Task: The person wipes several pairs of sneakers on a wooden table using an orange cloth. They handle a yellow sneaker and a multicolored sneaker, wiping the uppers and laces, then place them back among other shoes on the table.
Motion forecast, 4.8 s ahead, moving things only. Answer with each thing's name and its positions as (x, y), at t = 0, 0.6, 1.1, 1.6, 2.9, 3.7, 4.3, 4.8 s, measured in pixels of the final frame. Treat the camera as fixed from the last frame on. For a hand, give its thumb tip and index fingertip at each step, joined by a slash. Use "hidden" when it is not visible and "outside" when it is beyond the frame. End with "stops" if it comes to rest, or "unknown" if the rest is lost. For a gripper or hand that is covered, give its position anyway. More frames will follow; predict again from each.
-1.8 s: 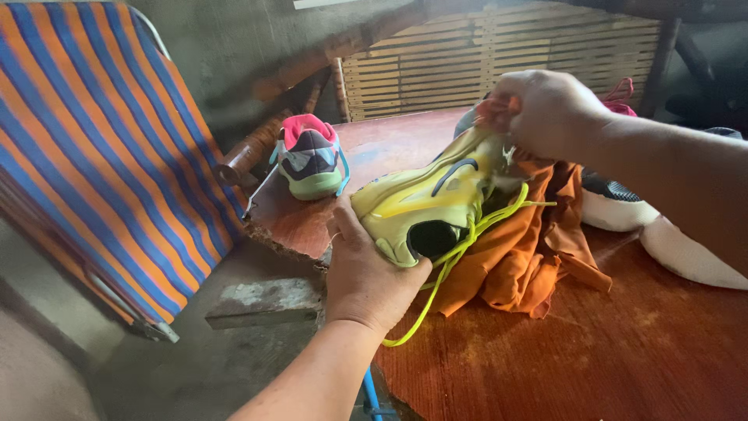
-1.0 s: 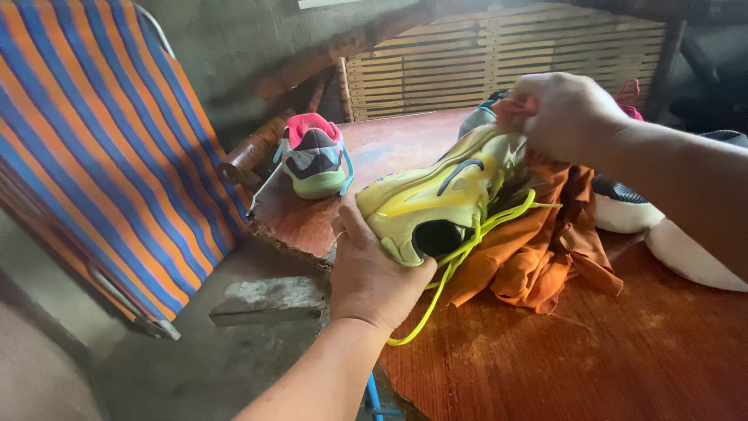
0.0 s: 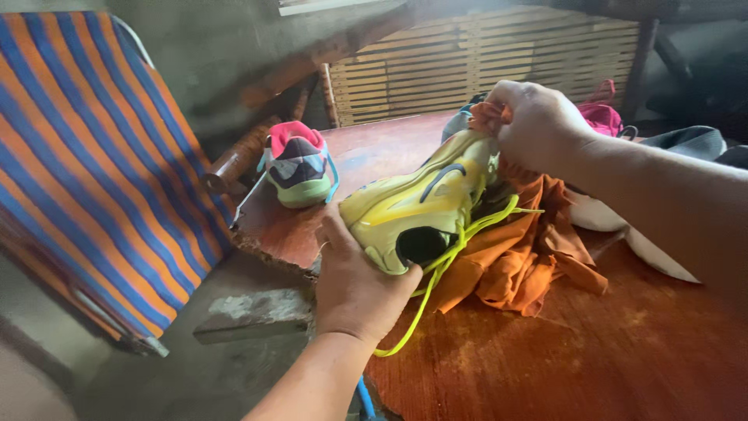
yellow sneaker: (421, 203) (423, 201) (412, 209) (411, 209) (413, 200) (420, 194) (410, 197) (412, 221)
orange cloth: (521, 243) (519, 245) (516, 249) (514, 260) (515, 257) (499, 283) (489, 307) (488, 337)
left hand: (416, 259)/(348, 202) (416, 257)/(346, 203) (414, 259)/(347, 204) (417, 260)/(344, 202) (393, 217)/(350, 213) (417, 233)/(339, 209) (391, 219)/(322, 209) (375, 201)/(351, 212)
right hand: (499, 128)/(489, 110) (494, 124)/(495, 118) (404, 179)/(409, 166) (418, 159)/(436, 156) (481, 117)/(489, 115) (469, 192)/(475, 182) (473, 198)/(486, 198) (465, 202)/(490, 194)

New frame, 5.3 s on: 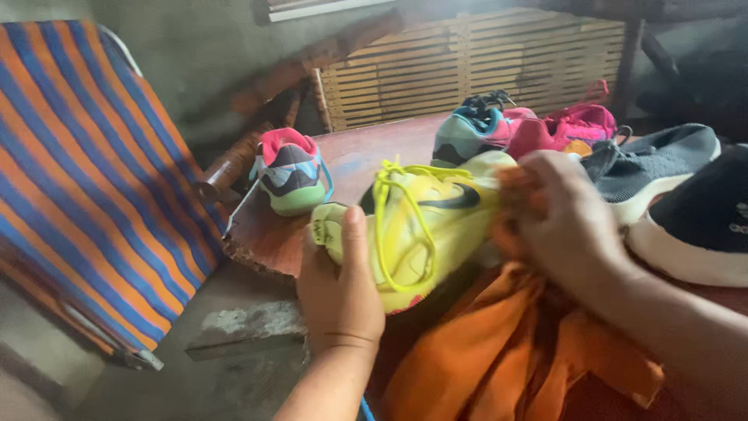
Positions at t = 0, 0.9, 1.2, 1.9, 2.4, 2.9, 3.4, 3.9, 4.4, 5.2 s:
yellow sneaker: (418, 222) (410, 219) (423, 208) (421, 211) (413, 228) (415, 221) (405, 210) (442, 218) (431, 228) (418, 236)
orange cloth: (512, 339) (487, 340) (486, 375) (508, 327) (522, 311) (522, 307) (540, 291) (557, 284) (577, 291) (627, 298)
left hand: (351, 211)/(342, 218) (354, 207)/(337, 211) (354, 208)/(345, 213) (382, 221)/(343, 193) (354, 210)/(338, 212) (348, 206)/(336, 209) (337, 188)/(313, 188) (418, 238)/(343, 182) (399, 177)/(386, 189) (394, 157)/(405, 170)
right hand: (502, 199)/(507, 176) (480, 195)/(492, 187) (437, 290)/(413, 266) (431, 318)/(416, 284) (504, 204)/(499, 186) (479, 200)/(488, 190) (493, 207)/(501, 182) (510, 196)/(515, 189) (497, 209)/(491, 186) (409, 176)/(419, 187)

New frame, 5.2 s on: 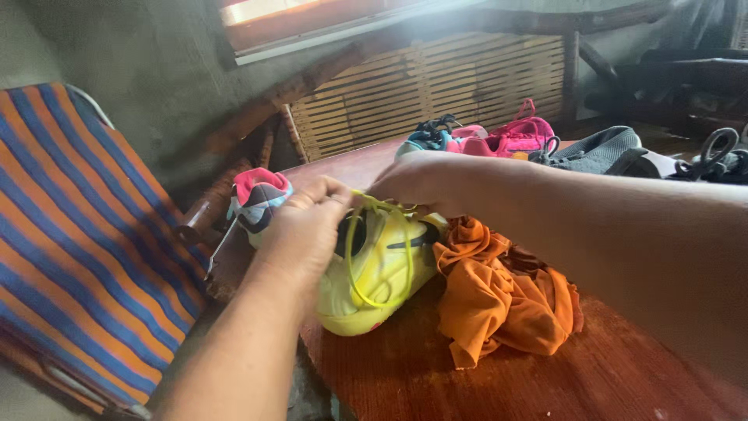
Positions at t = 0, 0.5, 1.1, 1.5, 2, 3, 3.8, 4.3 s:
yellow sneaker: (379, 260) (398, 292) (405, 295) (401, 287) (408, 285) (400, 291) (414, 291) (405, 292)
left hand: (348, 189)/(360, 199) (377, 216)/(390, 223) (361, 213)/(354, 201) (349, 192)/(351, 196) (310, 229)/(313, 226) (350, 233)/(327, 218) (390, 235)/(381, 228) (371, 227)/(362, 233)
right hand: (370, 202)/(382, 210) (374, 205)/(373, 199) (380, 205)/(379, 183) (416, 226)/(415, 221) (443, 232)/(447, 238) (415, 200)/(420, 208) (419, 238)/(438, 228) (555, 140)/(568, 150)

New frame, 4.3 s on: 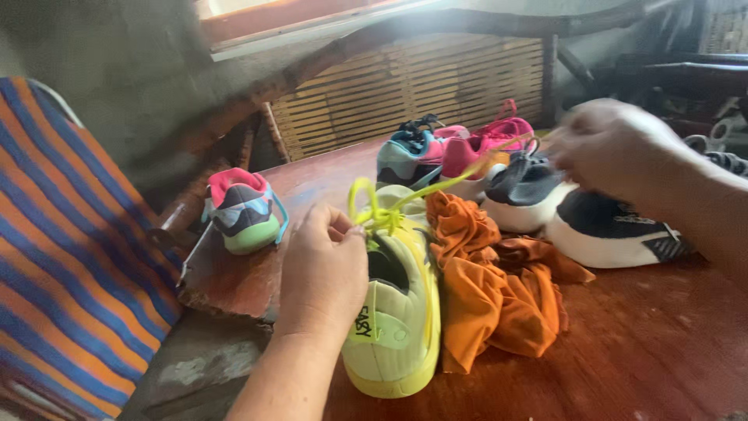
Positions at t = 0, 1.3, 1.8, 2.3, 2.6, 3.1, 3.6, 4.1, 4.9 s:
left hand: (358, 226)/(349, 232) (363, 237)/(369, 232) (319, 224)/(327, 223) (379, 147)/(362, 125) (392, 206)/(377, 202) (374, 199)/(366, 199) (368, 198)/(365, 192) (329, 192)/(343, 192) (306, 216)/(311, 210)
right hand: (543, 140)/(555, 150) (443, 232)/(434, 234) (457, 188)/(459, 199) (372, 176)/(366, 186) (378, 173)/(385, 176) (398, 211)/(381, 188) (399, 202)/(402, 202) (441, 183)/(438, 174) (480, 177)/(463, 190)

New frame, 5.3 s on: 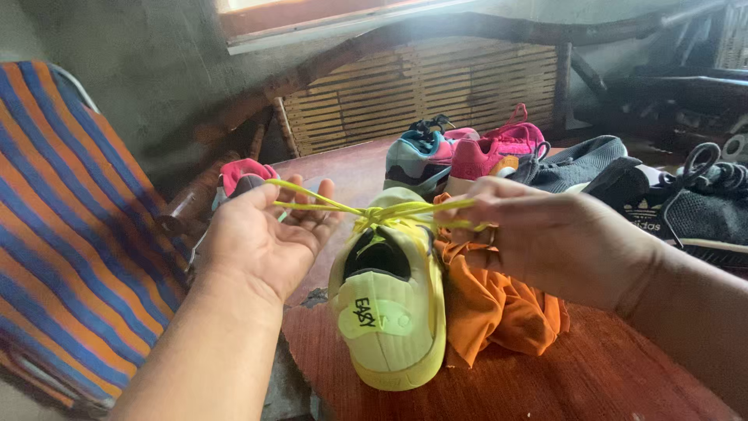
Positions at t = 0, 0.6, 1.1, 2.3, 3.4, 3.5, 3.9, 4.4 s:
yellow sneaker: (388, 288) (388, 286) (386, 287) (390, 290) (390, 286) (392, 282) (352, 263) (336, 220)
orange cloth: (500, 297) (500, 297) (500, 297) (500, 297) (500, 297) (500, 297) (476, 285) (466, 272)
left hand: (274, 188)/(292, 185) (293, 174)/(307, 187) (289, 162)/(295, 189) (299, 178)/(299, 198) (386, 238)/(369, 200) (381, 246)/(387, 224) (314, 225)/(345, 205) (329, 192)/(292, 204)
right hand: (487, 207)/(479, 218) (470, 175)/(465, 200) (487, 228)/(493, 213) (480, 239)/(487, 232) (416, 199)/(423, 184) (427, 189)/(444, 184) (459, 183)/(455, 192) (451, 184)/(447, 195)

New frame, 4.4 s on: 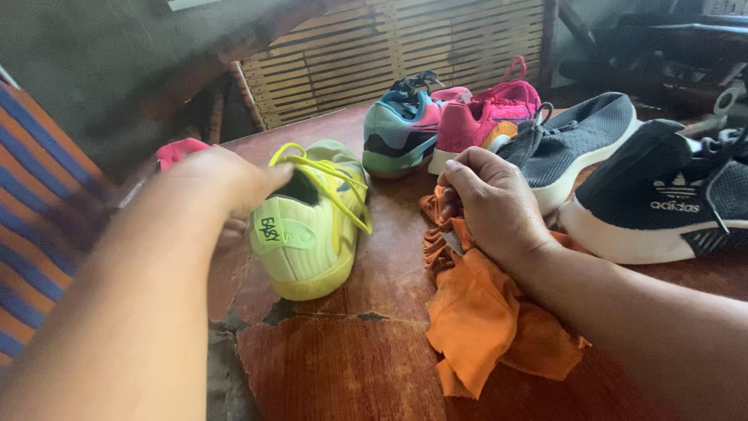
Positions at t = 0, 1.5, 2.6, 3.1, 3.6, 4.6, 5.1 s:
yellow sneaker: (309, 218) (331, 140) stops
orange cloth: (491, 306) (470, 280) (508, 337) (504, 304) (467, 202) (299, 333) (359, 191)
multicolored sneaker with pink lining and green sole: (180, 161) (192, 171) (256, 248) (275, 313) (299, 320) (251, 263) (257, 290)
left hand: (299, 180)/(256, 196) (245, 175)/(227, 157) (300, 274)/(282, 254) (331, 306)/(176, 241) (242, 239)/(245, 248) (244, 244)/(251, 259) (264, 234)/(266, 258)
right hand: (447, 164)/(443, 177) (425, 167)/(425, 181) (421, 214)/(430, 216) (440, 297)/(431, 246) (422, 121)/(416, 111) (260, 289)/(252, 229) (359, 118)/(372, 98)

